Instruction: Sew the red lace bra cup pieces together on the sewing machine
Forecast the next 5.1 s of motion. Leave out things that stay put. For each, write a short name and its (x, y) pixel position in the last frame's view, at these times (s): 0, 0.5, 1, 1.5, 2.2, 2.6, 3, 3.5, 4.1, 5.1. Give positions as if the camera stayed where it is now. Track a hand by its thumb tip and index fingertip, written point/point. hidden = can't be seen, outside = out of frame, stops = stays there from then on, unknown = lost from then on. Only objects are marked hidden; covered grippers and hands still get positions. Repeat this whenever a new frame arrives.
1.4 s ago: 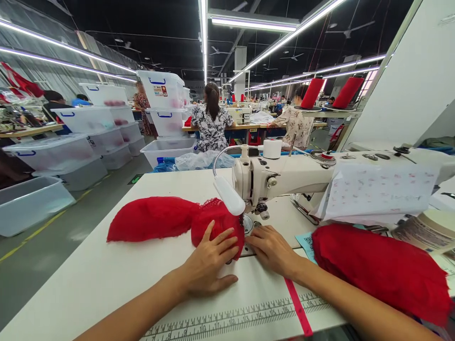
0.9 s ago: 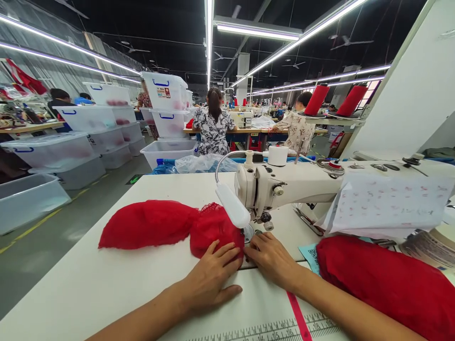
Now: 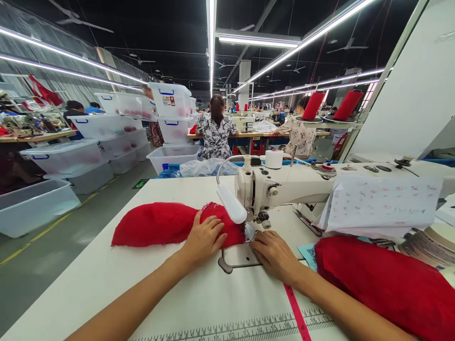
red lace bra cup piece: (221, 225) (210, 230) (191, 250) (201, 246) (220, 238) (219, 237) (218, 234) (218, 230) (217, 231) (195, 246)
left hand: (225, 233)/(226, 230) (222, 242)/(216, 238) (212, 278)/(217, 286) (229, 288)/(236, 276) (236, 291)/(247, 277) (227, 296)/(244, 282) (228, 297)/(245, 278) (237, 285)/(245, 265) (238, 283)/(245, 264) (229, 259)/(230, 244)
right hand: (255, 246)/(251, 250) (255, 249)/(249, 252) (254, 249)/(247, 251) (256, 247)/(249, 250) (256, 248)/(248, 247) (254, 247)/(243, 245) (251, 246)/(244, 248) (252, 245)/(244, 245) (253, 245)/(245, 246) (252, 250)/(245, 251)

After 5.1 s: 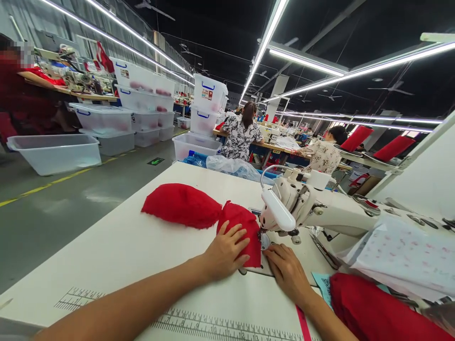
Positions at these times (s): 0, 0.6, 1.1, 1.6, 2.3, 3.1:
red lace bra cup piece: (240, 233) (232, 282) (238, 287) (240, 276) stops
left hand: (248, 257)/(250, 243) (202, 312)/(231, 279) (248, 293)/(251, 249) (245, 242)/(246, 247) (243, 236)/(244, 241) (279, 231)/(279, 225)
right hand: (271, 256)/(262, 255) (272, 255)/(263, 255) (273, 260)/(262, 258) (262, 266)/(251, 266) (263, 268)/(250, 267) (268, 259)/(259, 261)

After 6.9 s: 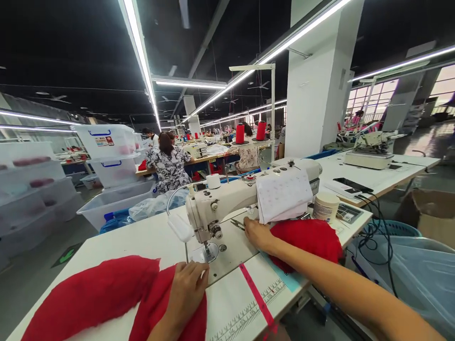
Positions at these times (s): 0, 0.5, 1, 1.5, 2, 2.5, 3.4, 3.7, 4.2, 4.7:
red-handled thread snips: hidden (240, 263) (231, 266) (246, 257) stops
left hand: (205, 270)/(208, 276) (209, 271)/(211, 278) (207, 273)/(210, 280) (207, 276)/(212, 279) (219, 292)/(222, 298) (200, 256)/(203, 255) (203, 246)/(207, 248) unknown

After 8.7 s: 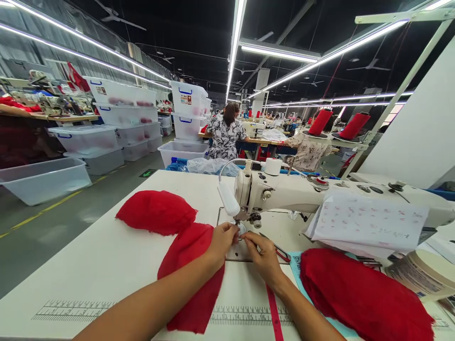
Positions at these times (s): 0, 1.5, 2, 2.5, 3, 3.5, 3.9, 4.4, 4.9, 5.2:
left hand: (240, 226)/(237, 231) (230, 220)/(229, 227) (227, 217)/(225, 222) (229, 211)/(227, 215) (230, 215)/(226, 221) (233, 229)/(232, 219) (239, 245)/(248, 245) (239, 241)/(244, 246) (239, 241)/(245, 243) (238, 243)/(241, 248)
right hand: (247, 240)/(237, 241) (240, 216)/(237, 220) (238, 230)/(232, 233) (242, 227)/(236, 230) (240, 229)/(235, 232) (240, 240)/(234, 245) (246, 251)/(241, 259) (267, 240)/(262, 243) (245, 245)/(240, 247) (244, 242)/(241, 247)

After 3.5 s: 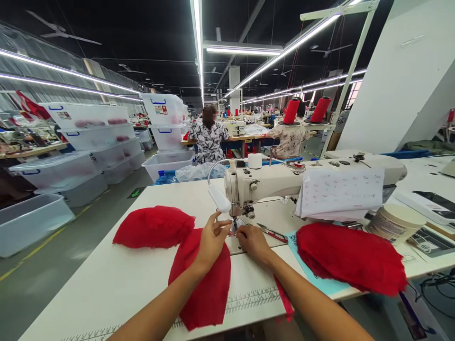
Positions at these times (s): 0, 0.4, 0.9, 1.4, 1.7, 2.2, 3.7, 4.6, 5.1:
left hand: (230, 226)/(228, 218) (240, 240)/(248, 238) (240, 236)/(244, 239) (239, 236)/(245, 236) (238, 238)/(243, 242) (226, 229)/(230, 233) (232, 225)/(236, 227) (233, 224)/(236, 224) (234, 221)/(236, 223)
right hand: (240, 235)/(236, 241) (248, 243)/(245, 252) (264, 229)/(261, 233) (245, 238)/(242, 241) (244, 236)/(242, 241) (244, 225)/(238, 225) (243, 227)/(235, 223) stops

